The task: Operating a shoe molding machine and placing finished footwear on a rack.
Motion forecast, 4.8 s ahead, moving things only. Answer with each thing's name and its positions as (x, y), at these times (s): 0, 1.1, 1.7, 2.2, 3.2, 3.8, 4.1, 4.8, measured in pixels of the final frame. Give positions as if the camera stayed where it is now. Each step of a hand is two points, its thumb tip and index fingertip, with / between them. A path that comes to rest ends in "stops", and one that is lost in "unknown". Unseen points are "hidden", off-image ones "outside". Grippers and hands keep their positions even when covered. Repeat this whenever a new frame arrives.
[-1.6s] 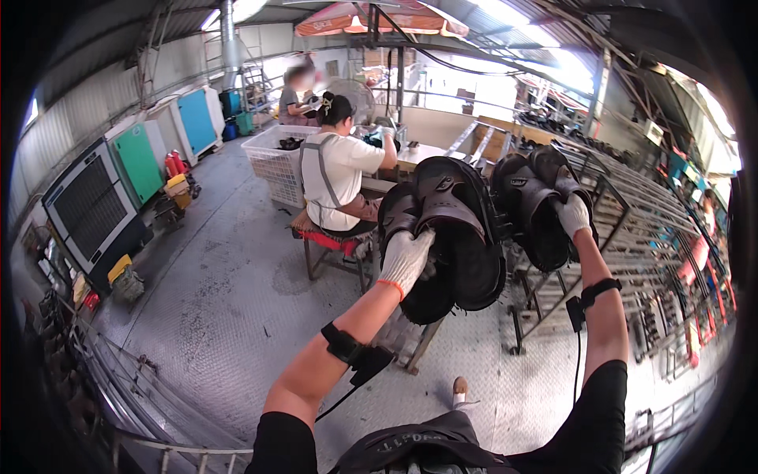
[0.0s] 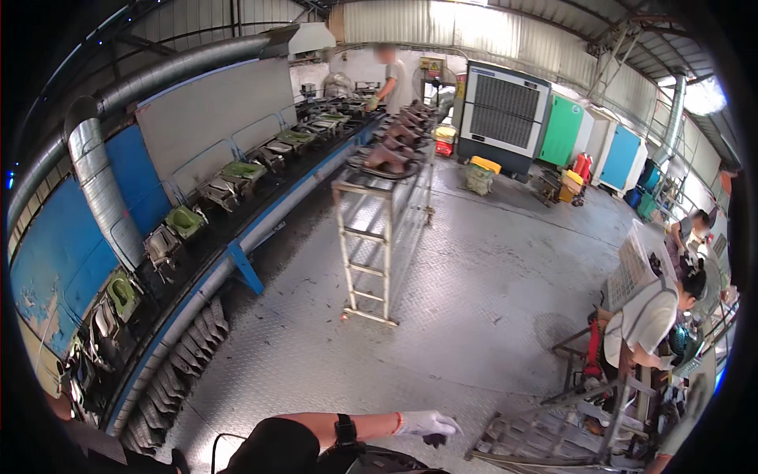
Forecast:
left hand: (453, 431)/(459, 434) (268, 279)/(269, 286) (320, 186)/(323, 191) (354, 149)/(357, 154) (344, 133)/(345, 132) (354, 127)/(352, 132) (340, 125)/(338, 127) (351, 127)/(350, 132)

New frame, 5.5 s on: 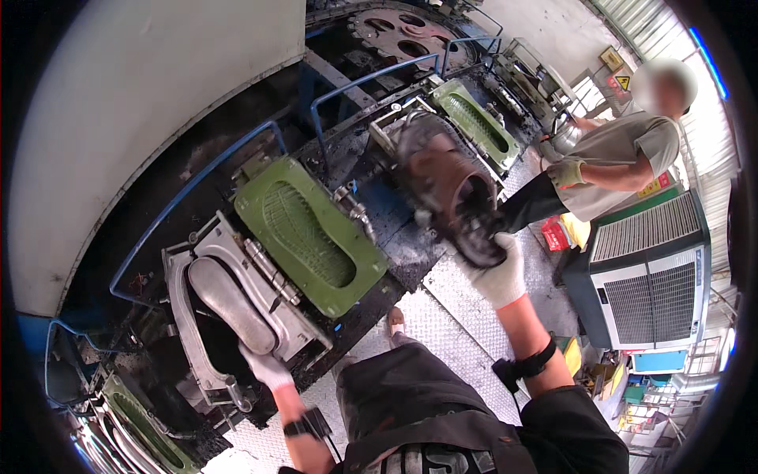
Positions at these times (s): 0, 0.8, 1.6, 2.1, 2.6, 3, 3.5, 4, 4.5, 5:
brown sandal with black sole: (448, 190) (488, 141) (488, 141) (488, 141) (488, 141) (488, 141) (479, 131) (576, 274) (591, 320) (599, 360)
brown sandal with black sole: (446, 152) (446, 152) (446, 152) (451, 142) (490, 108) (530, 108) (536, 136) (576, 305) (576, 390) (588, 381)
metal shoe last: (231, 303) (207, 321) (207, 321) (207, 321) hidden hidden hidden hidden hidden hidden
metal shoe last: hidden hidden hidden hidden (454, 216) (412, 186) hidden hidden hidden (429, 174)
hinged metal mold frame with lever: (409, 188) (444, 172) (427, 173) (437, 155) stops
left hand: (244, 346)/(253, 334) (378, 200)/(385, 189) (395, 293)/(405, 287) (420, 214)/(412, 205) (432, 230)/(423, 223) (411, 230)/(403, 222) (494, 158)/(482, 153) (566, 275)/(564, 268) (599, 380)/(601, 381) (554, 231)/(551, 231)
right hand: (498, 236)/(477, 220) (512, 186)/(498, 192) (487, 213)/(482, 191) (459, 200)/(451, 164) (479, 164)/(474, 130) (540, 146)/(530, 132) (512, 181)/(508, 176) (526, 307)/(523, 300) (493, 388)/(489, 386) (532, 317)/(530, 313)

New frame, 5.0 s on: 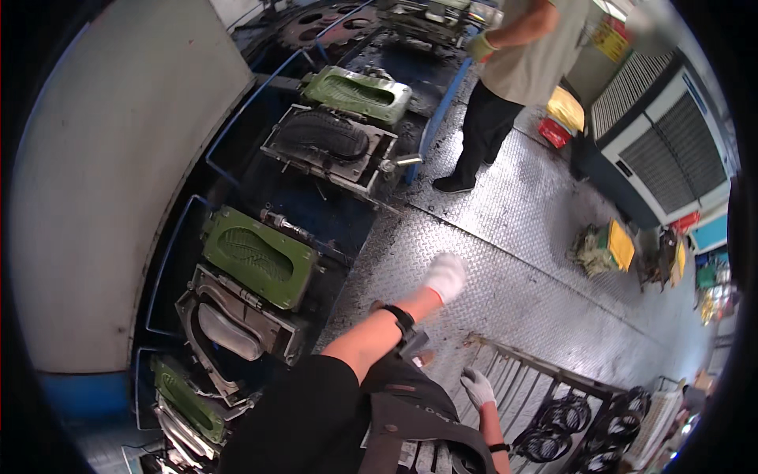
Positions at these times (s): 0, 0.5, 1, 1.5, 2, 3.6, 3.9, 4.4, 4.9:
brown sandal with black sole: (322, 133) (322, 133) (322, 133) (322, 133) (322, 133) (311, 113) (310, 78) (394, 26) (434, 30)
metal shoe last: hidden hidden hidden hidden hidden hidden (356, 193) (314, 163) (321, 141)
hinged metal mold frame with lever: (317, 164) (317, 164) (316, 190) (312, 173) (319, 173) (286, 187) stops
left hand: (458, 276)/(458, 274) (359, 199)/(359, 195) (322, 210)/(328, 209) (343, 228)/(353, 229) (373, 234)/(395, 234) (336, 217)/(338, 216) (332, 223)/(336, 220) (308, 209)/(315, 206) (447, 142)/(449, 146)
right hand: (462, 379)/(466, 368) (435, 191)/(433, 174) (407, 181)/(404, 171) (407, 182)/(404, 180) (392, 193)/(404, 193) (343, 171)/(317, 156) (322, 115)/(306, 94) (431, 24)/(416, 30) (454, 43)/(448, 45)

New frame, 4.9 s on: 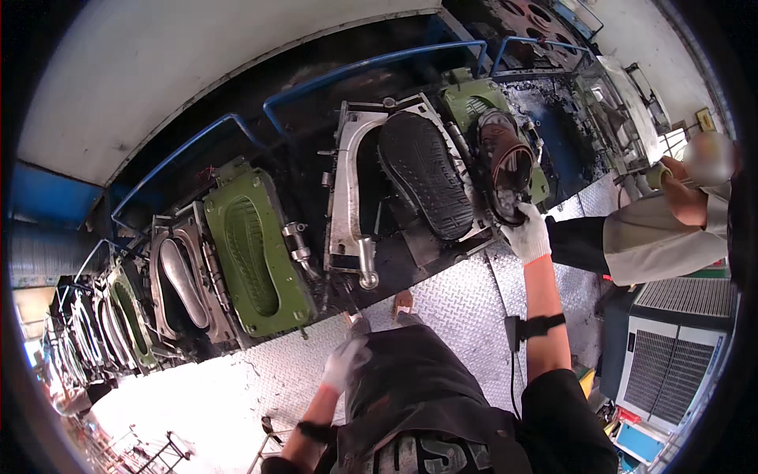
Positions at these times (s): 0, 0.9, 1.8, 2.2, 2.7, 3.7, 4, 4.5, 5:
brown sandal with black sole: (506, 166) (536, 139) (536, 139) (550, 143) (594, 261) outside outside hidden hidden
brown sandal with black sole: (426, 172) (425, 159) (528, 158) (552, 172) (589, 307) outside hidden hidden hidden
metal shoe last: hidden hidden (364, 211) (424, 180) stops
hinged metal mold frame with lever: hidden hidden (549, 137) (549, 137) (549, 137) (549, 137) (549, 137) (543, 150) (569, 143)
left hand: (352, 342)/(359, 339) (380, 213)/(382, 204) (338, 211)/(351, 201) (511, 198)/(509, 181) (556, 272)/(554, 268) (544, 409)/(545, 409) (586, 275)/(583, 272) (536, 249)/(528, 247) (568, 239)/(565, 226)
right hand: (522, 205)/(514, 194) (426, 232)/(425, 188) (540, 203)/(530, 189) (535, 214)/(534, 206) (516, 328)/(517, 310) (487, 407)/(489, 401) (555, 328)/(557, 320) (602, 213)/(609, 200) (590, 187)/(599, 159)

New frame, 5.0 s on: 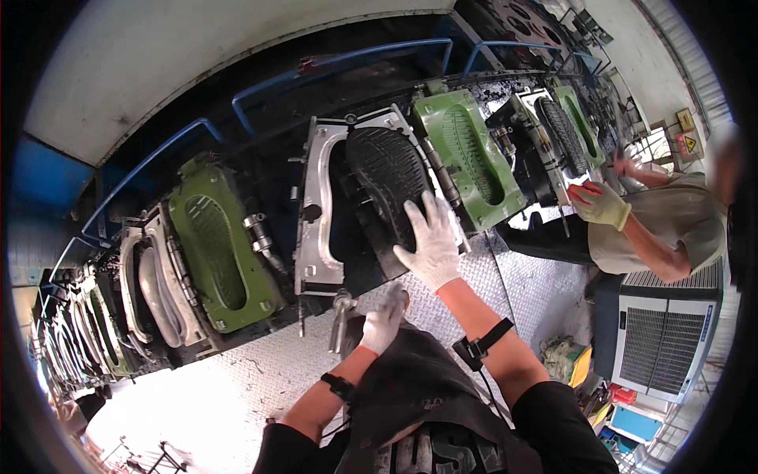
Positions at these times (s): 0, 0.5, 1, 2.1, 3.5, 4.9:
brown sandal with black sole: (388, 184) (387, 177) (443, 109) (575, 145) (588, 141) (586, 136)
brown sandal with black sole: (563, 136) (563, 136) (563, 136) (563, 136) (572, 124) (619, 144)
metal shoe last: hidden hidden (393, 231) (446, 171) (446, 171) hidden
left hand: (397, 309)/(395, 291) (371, 247)/(370, 233) (344, 281)/(348, 269) (501, 192)/(500, 192) (528, 194)/(519, 194) (588, 167)/(581, 157)
right hand: (400, 249)/(411, 204) (392, 245)/(398, 198) (493, 156)/(472, 128) (595, 182)/(583, 178) (557, 174)/(558, 145) (597, 181)/(590, 182)

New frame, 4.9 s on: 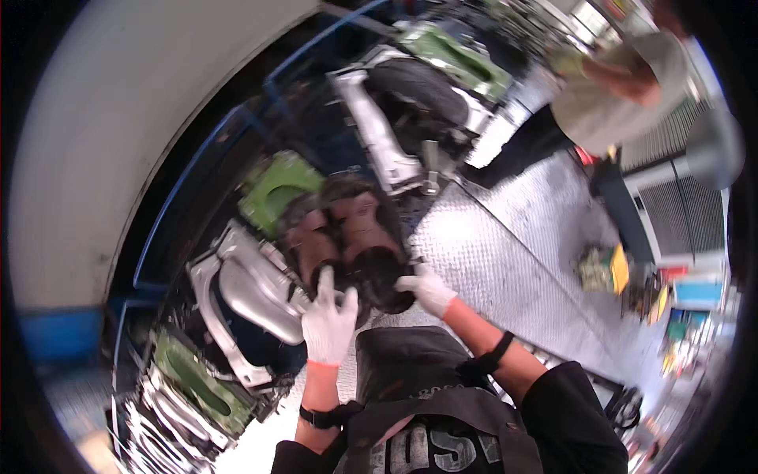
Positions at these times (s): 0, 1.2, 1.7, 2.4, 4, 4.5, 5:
brown sandal with black sole: (313, 246) hidden outside hidden hidden hidden hidden
brown sandal with black sole: (367, 241) hidden outside hidden hidden hidden hidden
brown sandal with black sole: (417, 89) (417, 89) (417, 89) (417, 89) (389, 159) (379, 108) (535, 53)
metal shoe last: hidden hidden hidden hidden hidden (389, 210) (415, 140)
left hand: (346, 294)/(333, 276) outside (500, 440)/(499, 437) (414, 215)/(384, 214) (387, 219)/(380, 213) (349, 213)/(345, 212) (407, 260)/(413, 251)
right hand: (397, 282)/(393, 276) (398, 443)/(403, 436) (453, 431)/(455, 423) (479, 257)/(477, 239) (421, 211)/(402, 177) (457, 93)/(430, 95) (569, 67)/(551, 61)

